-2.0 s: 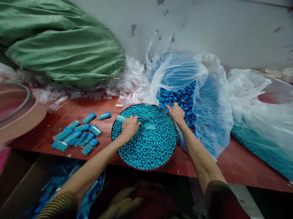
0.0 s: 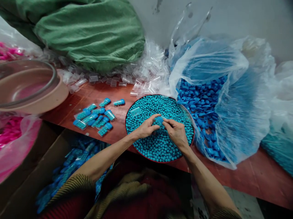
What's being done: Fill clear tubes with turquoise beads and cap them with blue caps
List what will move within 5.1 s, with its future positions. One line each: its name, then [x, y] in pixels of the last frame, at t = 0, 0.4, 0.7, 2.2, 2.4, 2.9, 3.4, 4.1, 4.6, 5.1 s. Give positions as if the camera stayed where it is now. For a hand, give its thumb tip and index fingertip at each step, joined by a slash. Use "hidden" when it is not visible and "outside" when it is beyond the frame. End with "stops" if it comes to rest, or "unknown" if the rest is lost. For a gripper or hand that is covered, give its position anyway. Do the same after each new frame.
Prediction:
clear plastic tube: [156, 123] [156, 126] [157, 128] [109, 115] [104, 108] stops
blue cap: [159, 120] [159, 123] [159, 125] [112, 110] [108, 105] stops
clear plastic tube: [166, 120] [166, 120] [166, 120] [166, 120] [159, 115] [160, 112] [156, 116] [156, 116] [156, 118] [155, 118]
bunch of empty clear tubes: hidden hidden hidden [147, 87] [147, 87] [147, 87] [150, 87] [156, 100] [161, 102] [161, 102]
left hand: [161, 127]/[162, 116] [162, 128]/[163, 120] [163, 129]/[163, 123] [115, 117]/[112, 107] [128, 116]/[127, 106] [153, 114]/[156, 111] [141, 82]/[139, 82] [156, 91]/[157, 88] [150, 122]/[152, 118] [150, 122]/[154, 120]
right hand: [163, 122]/[159, 121] [164, 126]/[159, 125] [166, 130]/[162, 125] [160, 124]/[162, 115] [159, 118]/[159, 114] [164, 111]/[161, 107] [158, 88]/[161, 81] [162, 99]/[157, 93] [159, 117]/[157, 115] [159, 114]/[157, 109]

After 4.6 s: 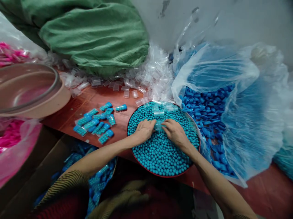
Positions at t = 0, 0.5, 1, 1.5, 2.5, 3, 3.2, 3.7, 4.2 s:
clear plastic tube: [159, 125] [159, 127] [163, 131] [158, 128] [159, 125] [159, 125] [161, 135] [162, 133] [158, 134]
left hand: [153, 130]/[155, 126] [153, 131]/[157, 128] [155, 143]/[160, 131] [156, 143]/[159, 133] [157, 143]/[159, 127] [156, 144]/[161, 130] [159, 144]/[163, 126] [160, 144]/[163, 124] [158, 143]/[159, 122]
right hand: [163, 125]/[161, 123] [163, 122]/[160, 116] [167, 134]/[162, 126] [160, 130]/[155, 130] [159, 121]/[157, 115] [162, 123]/[158, 118] [163, 126]/[160, 118] [172, 129]/[171, 121] [175, 125]/[175, 122]

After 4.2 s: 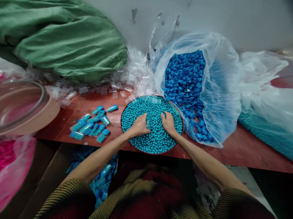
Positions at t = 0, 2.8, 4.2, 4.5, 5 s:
handful of blue caps: hidden hidden [180, 96] [170, 103] [163, 109]
right hand: [162, 113]/[162, 111] [137, 113]/[138, 111] [177, 96]/[176, 95] [169, 107]/[167, 103] [173, 109]/[171, 109]

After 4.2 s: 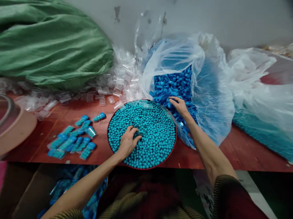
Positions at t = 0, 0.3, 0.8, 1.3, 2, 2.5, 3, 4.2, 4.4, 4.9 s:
clear plastic tube: [137, 134] [138, 133] [137, 133] [137, 133] [138, 133] [138, 138] [139, 139] [111, 134] [93, 137] [94, 140]
blue cap: hidden hidden hidden [156, 120] [140, 130] [141, 134] [141, 136] [116, 131] [98, 136] [98, 135]
blue cap: hidden hidden hidden hidden hidden hidden hidden hidden [153, 117] [146, 128]
handful of blue caps: [170, 102] [159, 111] [152, 120] [149, 121] stops
left hand: [140, 136]/[139, 131] [140, 136]/[140, 132] [139, 136]/[139, 133] [138, 136]/[137, 133] [139, 136]/[139, 128] [140, 141]/[141, 130] [139, 143]/[140, 133] [114, 137]/[115, 129] [98, 135]/[98, 129] [140, 133]/[141, 127]
right hand: [169, 100]/[167, 98] [161, 112]/[159, 108] [165, 115]/[163, 115] [153, 124]/[153, 121] [142, 132]/[141, 133] [142, 137]/[141, 138] [146, 139]/[142, 129] [144, 133]/[144, 123] [154, 121]/[153, 115] [149, 130]/[148, 126]

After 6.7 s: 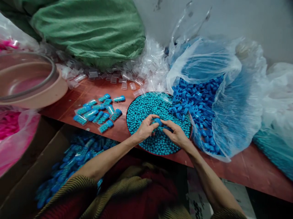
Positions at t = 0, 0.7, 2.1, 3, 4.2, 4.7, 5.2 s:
clear plastic tube: [156, 125] [156, 129] [118, 123] stops
blue cap: [158, 122] [157, 123] [122, 120] stops
blue cap: hidden hidden hidden [174, 115] [170, 113] [161, 119] [160, 122]
left hand: [159, 125]/[160, 119] [158, 127]/[160, 118] [153, 122]/[155, 119] [159, 122]/[158, 123] [160, 124]/[159, 120] stops
right hand: [163, 129]/[159, 122] [149, 136]/[158, 115] [163, 118]/[163, 113] [174, 118]/[175, 117] [169, 118]/[164, 114] [165, 122]/[161, 116] [164, 124]/[159, 120]

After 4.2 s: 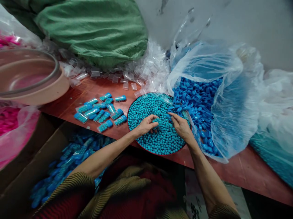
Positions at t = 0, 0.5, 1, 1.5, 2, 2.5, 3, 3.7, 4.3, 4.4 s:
clear plastic tube: [155, 122] [157, 123] [157, 124] [159, 126] [158, 127] [158, 126] [159, 130] [122, 114] [110, 108] [110, 108]
blue cap: [170, 114] [161, 119] [161, 122] [162, 123] [162, 125] [160, 125] [159, 124] [126, 112] [113, 105] [113, 105]
left hand: [160, 124]/[159, 120] [160, 125]/[159, 121] [162, 125]/[162, 117] [164, 125]/[164, 117] [164, 131]/[163, 121] [163, 129]/[161, 122] [162, 129]/[162, 119] [129, 115]/[128, 108] [157, 121]/[158, 115] [159, 121]/[159, 118]
right hand: [169, 118]/[164, 114] [165, 122]/[161, 117] [164, 124]/[160, 120] [167, 123]/[163, 122] [166, 127]/[162, 126] [168, 124]/[167, 118] [151, 138]/[159, 118] [157, 126]/[159, 116] [159, 115]/[159, 113] [160, 116]/[158, 116]

